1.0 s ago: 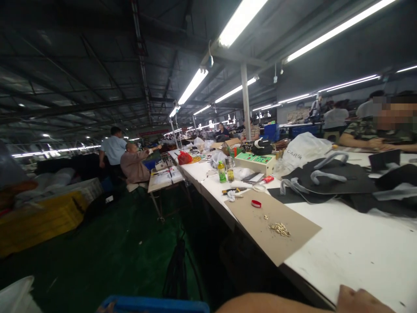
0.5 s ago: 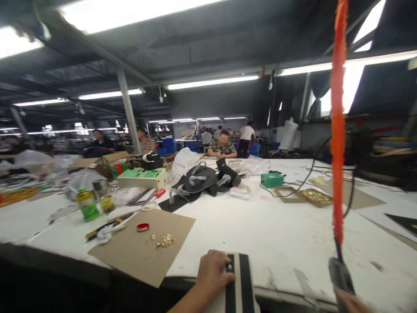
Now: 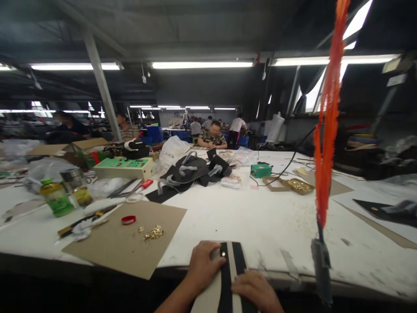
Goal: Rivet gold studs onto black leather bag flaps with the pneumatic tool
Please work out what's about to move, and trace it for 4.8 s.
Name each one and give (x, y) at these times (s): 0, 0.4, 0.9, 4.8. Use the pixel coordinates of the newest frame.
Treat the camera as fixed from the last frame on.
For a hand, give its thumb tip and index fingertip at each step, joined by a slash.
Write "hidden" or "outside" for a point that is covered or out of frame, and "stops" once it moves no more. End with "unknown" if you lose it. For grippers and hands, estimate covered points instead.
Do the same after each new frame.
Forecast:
black and beige leather bag flap: (227, 280) (224, 275) (179, 285) outside
left hand: (223, 258)/(223, 247) (181, 249)/(204, 246) (164, 272)/(172, 266) outside/(225, 302)
right hand: (238, 305)/(229, 296) (232, 258)/(234, 264) (180, 233)/(183, 228) unknown

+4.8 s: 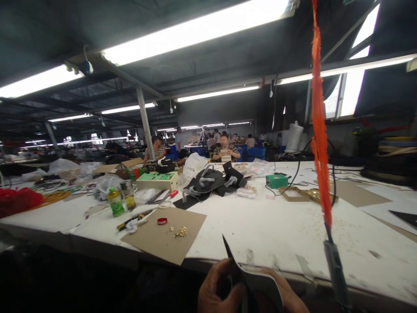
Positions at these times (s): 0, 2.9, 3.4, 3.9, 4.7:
black and beige leather bag flap: (251, 283) hidden (242, 241) (241, 244) (245, 247)

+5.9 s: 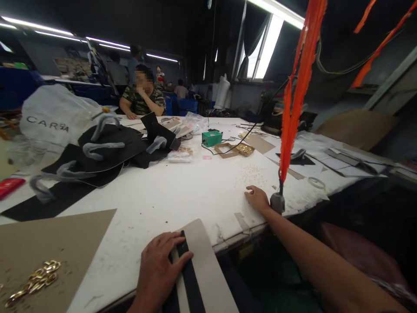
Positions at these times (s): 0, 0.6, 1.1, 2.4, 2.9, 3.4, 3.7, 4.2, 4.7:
black and beige leather bag flap: (199, 274) outside outside (177, 254) (189, 247) (192, 278) outside outside outside
grey pneumatic tool with orange cord: (278, 204) (278, 204) (278, 204) (278, 204) (278, 204) (279, 221) (268, 219) (201, 212) (196, 213)
small gold stud: hidden hidden hidden (177, 244) (181, 257) stops
left hand: (187, 252)/(184, 241) (192, 259)/(186, 245) (193, 261)/(187, 247) (179, 254)/(180, 247) (186, 264)/(182, 246) (189, 269)/(184, 250) (193, 262)/(187, 246) stops
right hand: (245, 191)/(246, 190) (245, 197)/(245, 199) (239, 197)/(239, 199) (185, 249)/(184, 250) unknown

